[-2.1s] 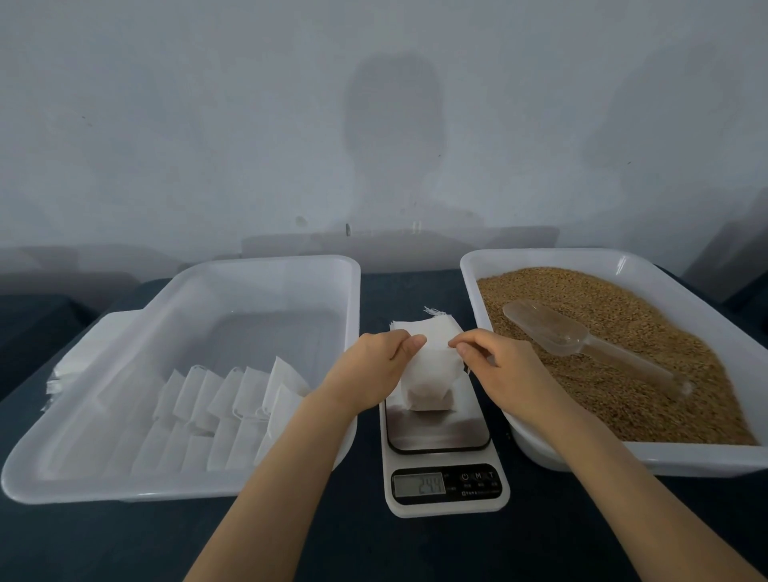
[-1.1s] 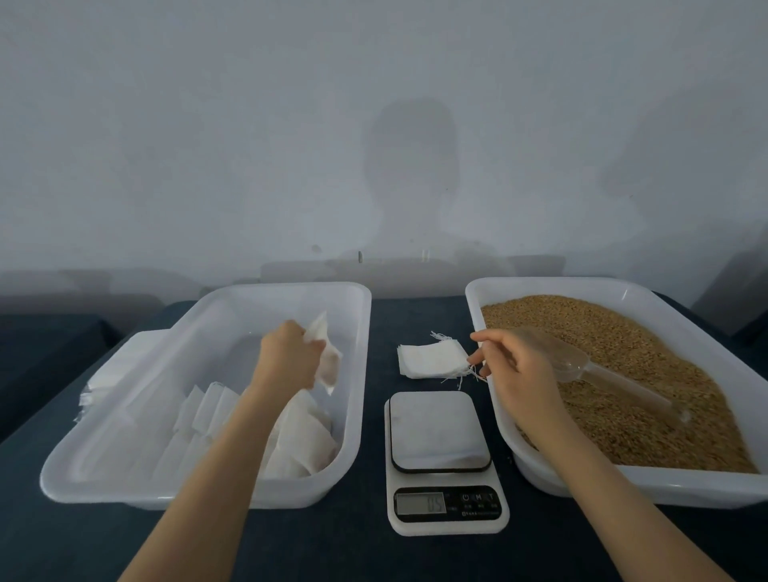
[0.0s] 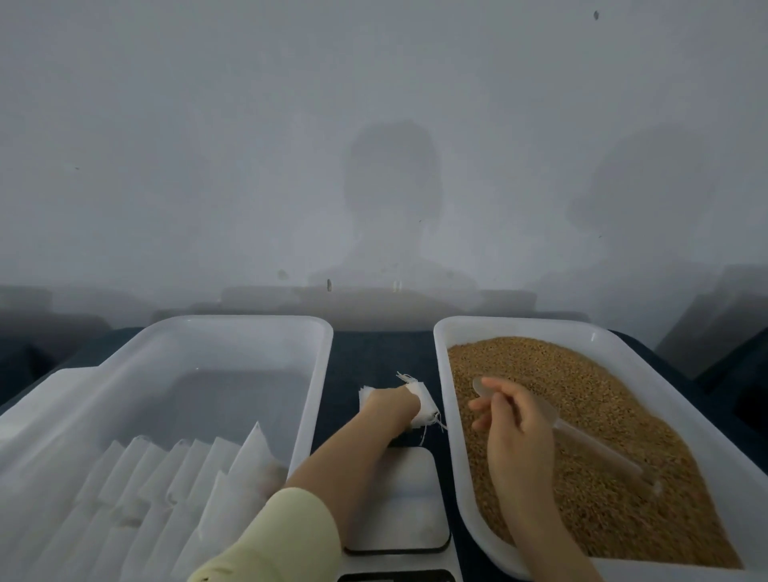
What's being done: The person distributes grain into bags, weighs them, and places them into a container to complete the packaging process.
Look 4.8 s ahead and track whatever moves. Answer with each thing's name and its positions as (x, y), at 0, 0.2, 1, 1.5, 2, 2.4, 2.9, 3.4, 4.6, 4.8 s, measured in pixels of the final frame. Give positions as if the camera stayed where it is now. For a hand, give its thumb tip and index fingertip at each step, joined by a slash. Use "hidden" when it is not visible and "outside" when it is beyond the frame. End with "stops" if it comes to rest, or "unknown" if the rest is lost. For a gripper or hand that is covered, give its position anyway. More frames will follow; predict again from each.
small white filter bag: (412, 404) (410, 405) (391, 446) (388, 461) (380, 460) (392, 439) (390, 440) (400, 438) (409, 470) (405, 467)
left hand: (399, 417)/(396, 410) (390, 414)/(390, 407) (402, 452)/(409, 444) (407, 420)/(413, 438) (401, 426)/(402, 439) (400, 428)/(388, 447) (407, 445)/(391, 457) (422, 480)/(412, 387) (402, 444)/(385, 457) (401, 440)/(391, 452)
right hand: (493, 395)/(477, 385) (492, 394)/(476, 385) (409, 420)/(403, 443) (408, 429)/(396, 425) (388, 449)/(388, 427) (414, 433)/(415, 430) (412, 428)/(412, 439) (432, 433)/(441, 454) (430, 431)/(417, 418) (422, 443)/(420, 440)

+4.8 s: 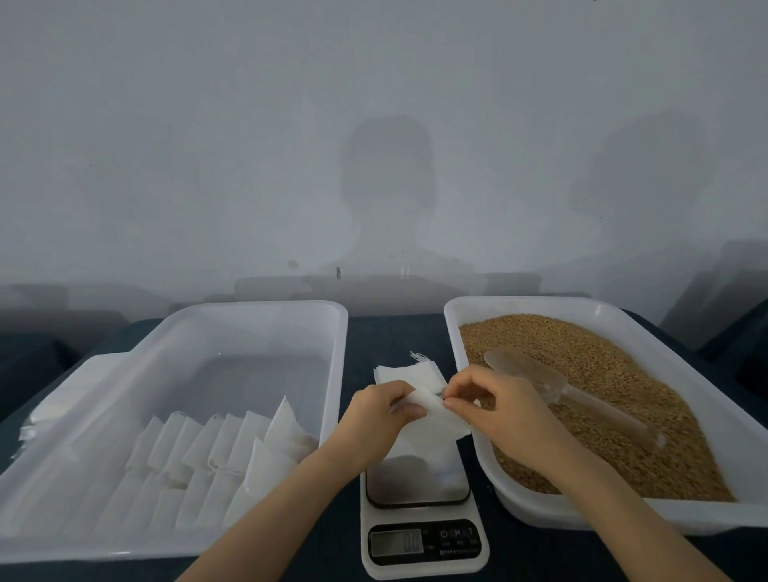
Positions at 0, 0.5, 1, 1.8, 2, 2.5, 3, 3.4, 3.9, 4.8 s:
small white filter bag: (432, 420) (428, 408) (417, 412) (411, 429) (411, 430) (411, 427) (412, 427) (412, 425) (411, 426) (422, 434)
clear plastic scoop: (563, 391) (563, 391) (563, 391) (576, 368) (594, 351) (545, 365) (568, 378) (574, 377) (525, 379) (494, 378)
left hand: (422, 405)/(415, 415) (432, 409)/(424, 368) (440, 427)/(430, 378) (439, 442)/(421, 390) (442, 443)/(422, 389) (441, 441)/(420, 384) (443, 441)/(422, 385) (443, 441)/(421, 383) (448, 441)/(425, 383) (454, 442)/(431, 399)
right hand: (444, 404)/(442, 401) (448, 402)/(428, 404) (406, 397)/(404, 398) (570, 369)/(569, 366) (607, 353)/(586, 336) (545, 363)/(534, 353) (564, 388)/(563, 369) (577, 393)/(566, 371) (531, 394)/(511, 369) (489, 373)/(478, 354)

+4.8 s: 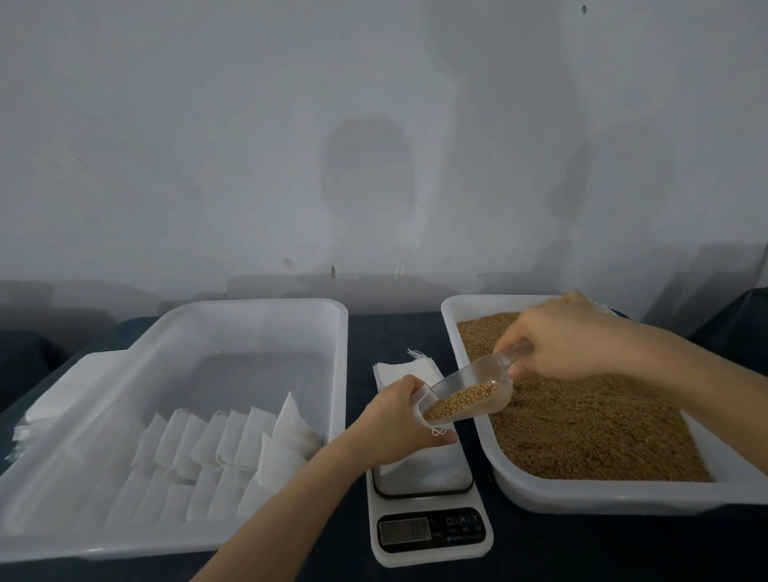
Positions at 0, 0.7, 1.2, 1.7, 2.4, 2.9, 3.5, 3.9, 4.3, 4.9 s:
clear plastic scoop: (502, 370) (474, 343) (471, 343) (601, 364) (567, 406) (578, 392) (517, 359) (505, 355) (498, 350) (489, 345)
left hand: (459, 433)/(435, 392) (462, 420)/(433, 384) (452, 419)/(426, 381) (452, 419)/(427, 383) (452, 420)/(429, 383) (452, 424)/(428, 378) (452, 422)/(430, 377) (454, 416)/(432, 371) stops
right hand: (494, 366)/(482, 349) (468, 311)/(468, 326) (490, 322)/(467, 325) (594, 372)/(575, 346) (562, 408)/(551, 384) (574, 402)/(567, 377) (509, 350)/(495, 334) (498, 346)/(479, 331) (494, 339)/(471, 325) (535, 324)/(489, 321)

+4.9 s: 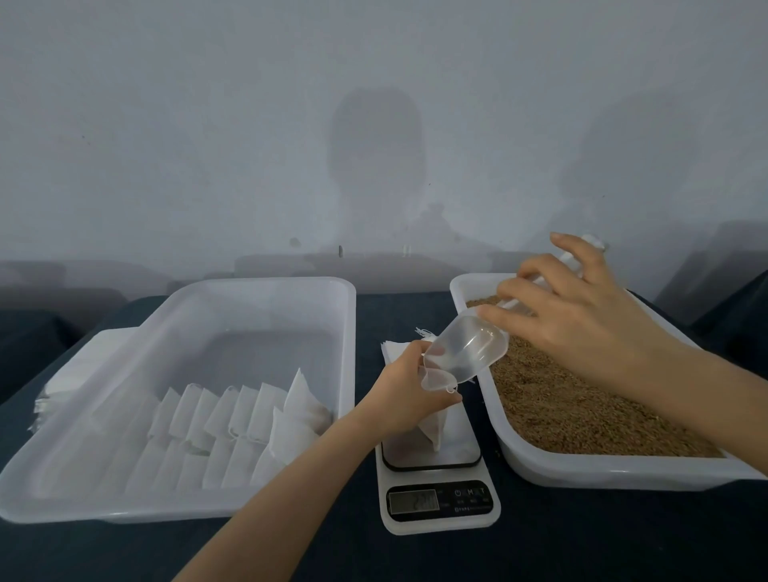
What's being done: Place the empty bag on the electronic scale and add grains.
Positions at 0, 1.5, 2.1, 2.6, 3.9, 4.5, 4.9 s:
small white filter bag: (436, 407) (437, 405) (431, 396) (432, 404) (432, 412) (432, 400) (195, 320)
clear plastic scoop: (500, 320) (571, 372) stops
left hand: (462, 391)/(440, 345) (444, 409)/(436, 370) (410, 373)/(410, 378) (418, 382)/(414, 382) (429, 401)/(421, 400) (424, 391)/(404, 408) (183, 322)/(191, 331)
right hand: (549, 299)/(501, 296) (438, 385)/(440, 387) (458, 373)/(447, 353) (450, 382)/(441, 353) (448, 391)/(442, 387) (459, 371)/(447, 364) (468, 361)/(451, 353)

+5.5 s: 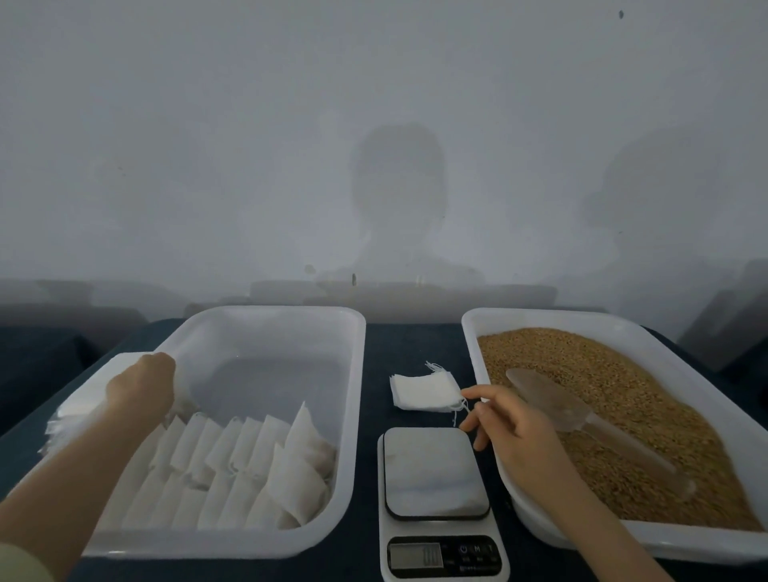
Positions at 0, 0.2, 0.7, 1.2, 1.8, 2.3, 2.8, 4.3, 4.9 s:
small white filter bag: (426, 391) (426, 391) (440, 388) (439, 388) (434, 408) (444, 429) (439, 432) (448, 434) (437, 426)
left hand: (159, 389)/(162, 382) (193, 368)/(198, 344) (441, 399)/(426, 396) (421, 388)/(420, 378) (453, 419)/(437, 424) (465, 446)/(451, 436) (448, 405)/(441, 430) (463, 445)/(456, 402) (448, 441)/(442, 387)
right hand: (479, 407)/(459, 398) (483, 406)/(464, 396) (523, 390)/(507, 378) (521, 393)/(504, 385) (461, 396)/(457, 376) (451, 424)/(445, 404) (450, 424)/(448, 422) (452, 412)/(446, 434) (594, 446)/(600, 431)

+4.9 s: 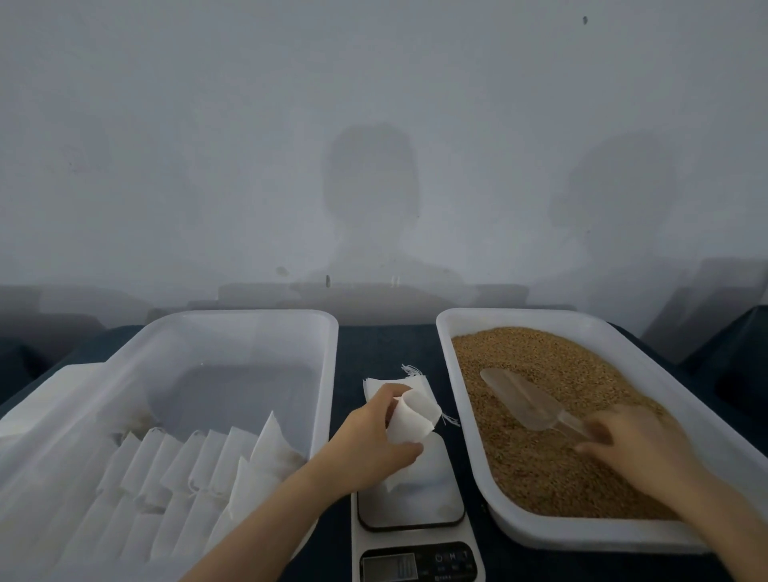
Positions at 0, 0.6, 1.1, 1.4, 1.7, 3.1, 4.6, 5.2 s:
small white filter bag: (410, 432) (409, 440) (409, 444) (410, 446) (410, 444) (411, 452) stops
clear plastic scoop: (560, 418) (551, 399) (561, 409) (572, 408) (571, 395) (470, 367) (578, 406) (583, 383)
left hand: (422, 446)/(416, 390) (421, 454)/(420, 397) (423, 455)/(420, 402) (428, 458)/(421, 403) (422, 461)/(422, 403) (442, 441)/(425, 405) (431, 441)/(416, 409) (434, 446)/(418, 407)
right hand: (566, 443)/(572, 429) (562, 408)/(549, 395) (581, 429)/(571, 420) (598, 434)/(583, 411) (604, 426)/(579, 395) (483, 341)/(477, 349) (600, 415)/(582, 391) (611, 396)/(590, 368)

